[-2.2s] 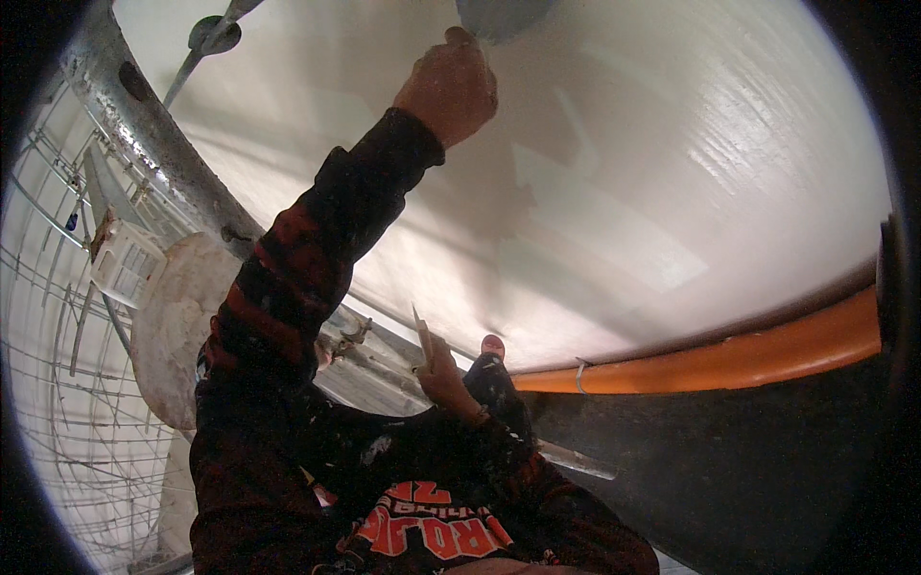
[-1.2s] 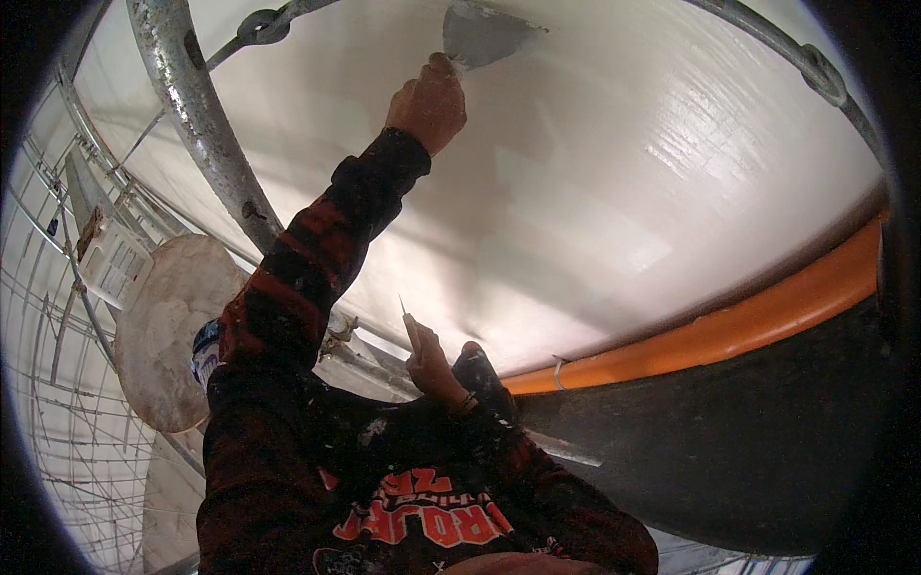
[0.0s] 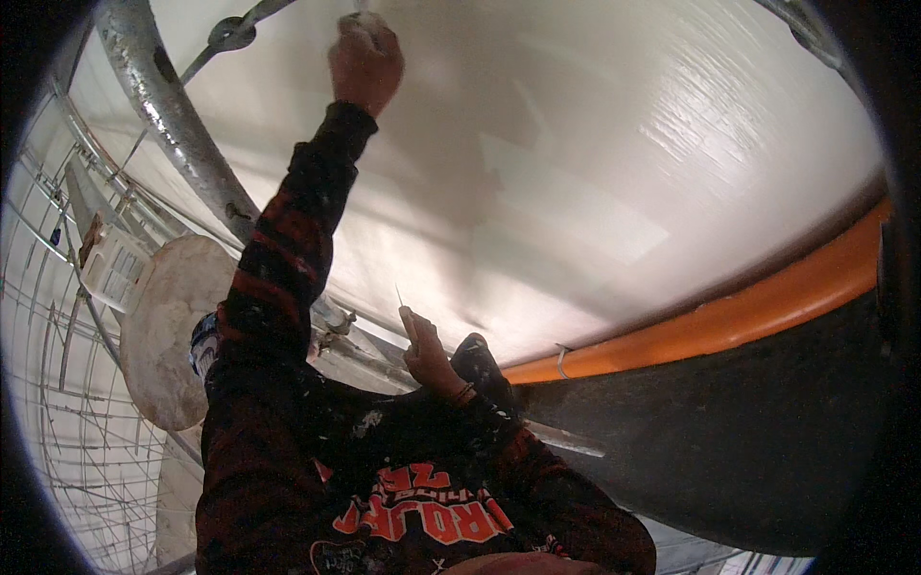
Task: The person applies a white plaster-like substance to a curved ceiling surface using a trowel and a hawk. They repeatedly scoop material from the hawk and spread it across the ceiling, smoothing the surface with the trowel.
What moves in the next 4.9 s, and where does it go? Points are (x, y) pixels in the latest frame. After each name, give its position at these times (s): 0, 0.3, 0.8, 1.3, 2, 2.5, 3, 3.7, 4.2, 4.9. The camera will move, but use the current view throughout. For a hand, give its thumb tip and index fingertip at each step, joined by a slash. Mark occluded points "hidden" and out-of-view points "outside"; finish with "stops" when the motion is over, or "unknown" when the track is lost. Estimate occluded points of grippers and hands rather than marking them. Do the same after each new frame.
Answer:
triangular metal putty knife: (360, 10) (464, 39) (460, 31) (464, 33) (465, 34) (457, 28) (482, 25) (508, 53) (543, 46) (518, 25)
wide rectangular scraper with wooden grip: (406, 321) (405, 321) (405, 322) (404, 322) (403, 324) (402, 325) (414, 325) (419, 321) (428, 325) (427, 332)
left hand: (396, 33)/(383, 23) (449, 79)/(434, 63) (448, 70)/(432, 55) (451, 68)/(433, 57) (457, 68)/(436, 53) (466, 55)/(441, 37) (486, 66)/(463, 48) (504, 85)/(472, 70) (524, 77)/(496, 48) (507, 64)/(476, 56)
right hand: (411, 352)/(403, 308) (414, 350)/(404, 311) (415, 351)/(404, 312) (414, 351)/(402, 312) (412, 353)/(401, 314) (411, 355)/(400, 314) (421, 355)/(410, 317) (423, 347)/(417, 308) (431, 349)/(426, 311) (429, 348)/(423, 315)

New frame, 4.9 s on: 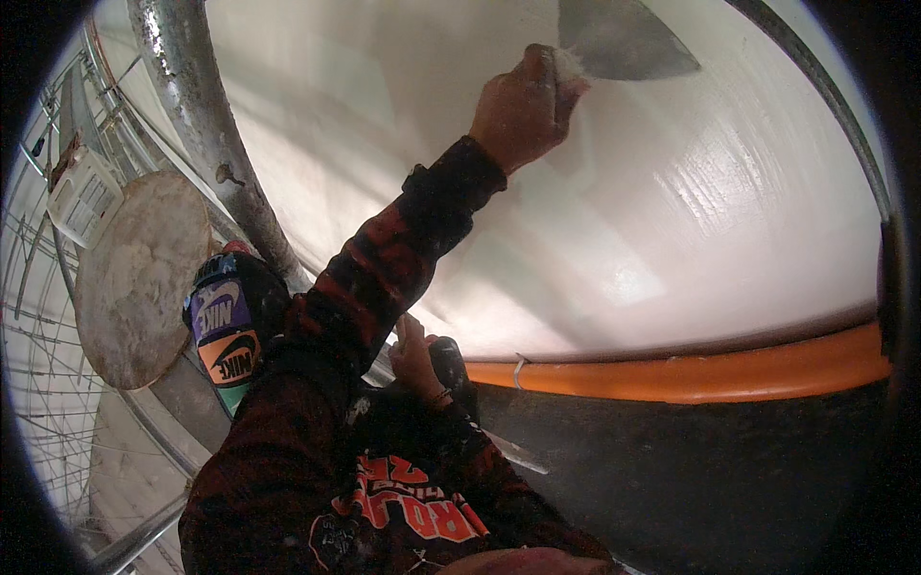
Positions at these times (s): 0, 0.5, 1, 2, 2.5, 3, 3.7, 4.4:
triangular metal putty knife: (604, 49) (568, 24) (585, 29) (566, 34) (571, 32) (554, 18) (381, 44) (385, 52)
wide rectangular scraper with wooden grip: (399, 328) (394, 324) (399, 331) (396, 329) (396, 330) (391, 328) (616, 120) (587, 43)
left hand: (578, 85)/(546, 62) (560, 68)/(525, 64) (579, 82)/(538, 69) (572, 78)/(535, 61) (569, 73)/(533, 56) (556, 63)/(515, 58) (398, 60)/(396, 85) (402, 72)/(390, 63)
right hand: (398, 345)/(398, 310) (394, 353)/(392, 306) (395, 349)/(391, 308) (392, 341)/(388, 305) (395, 351)/(389, 311) (390, 350)/(388, 308) (605, 138)/(600, 81) (568, 48)/(574, 8)

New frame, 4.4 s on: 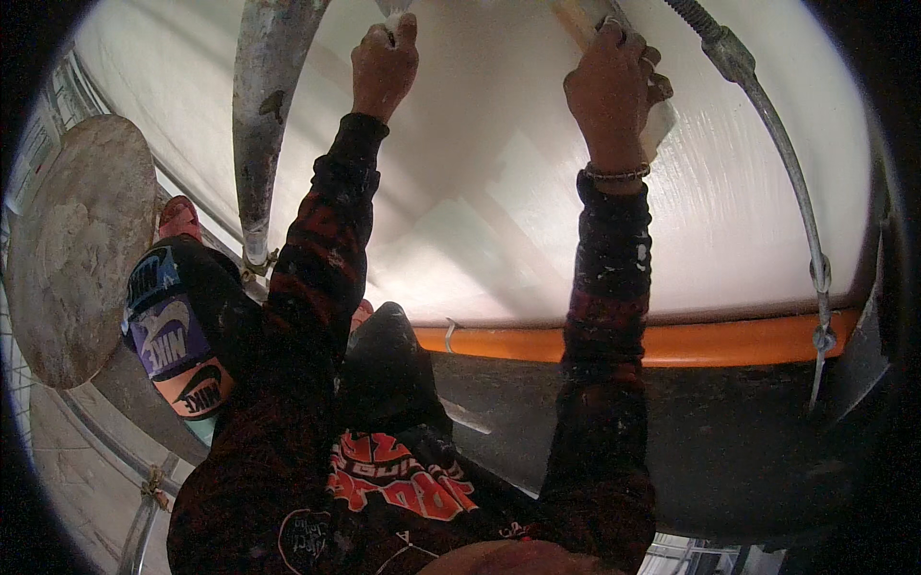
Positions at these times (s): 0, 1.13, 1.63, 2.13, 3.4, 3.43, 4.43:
triangular metal putty knife: (393, 10) (372, 57) (368, 46) (361, 60) (370, 61) (368, 62) hidden
wide rectangular scraper with wooden grip: (616, 65) (440, 170) (626, 52) (544, 108) (717, 100) (712, 97) (715, 172)
left hand: (406, 36)/(393, 23) (396, 80)/(383, 93) (377, 67)/(365, 66) (377, 62)/(364, 71) (381, 49)/(373, 80) (380, 49)/(372, 80) (372, 58)/(353, 81)
right hand: (596, 63)/(616, 30) (444, 222)/(447, 179) (595, 41)/(614, 4) (523, 101)/(545, 66) (678, 92)/(707, 65) (679, 86)/(707, 59) (679, 138)/(711, 112)

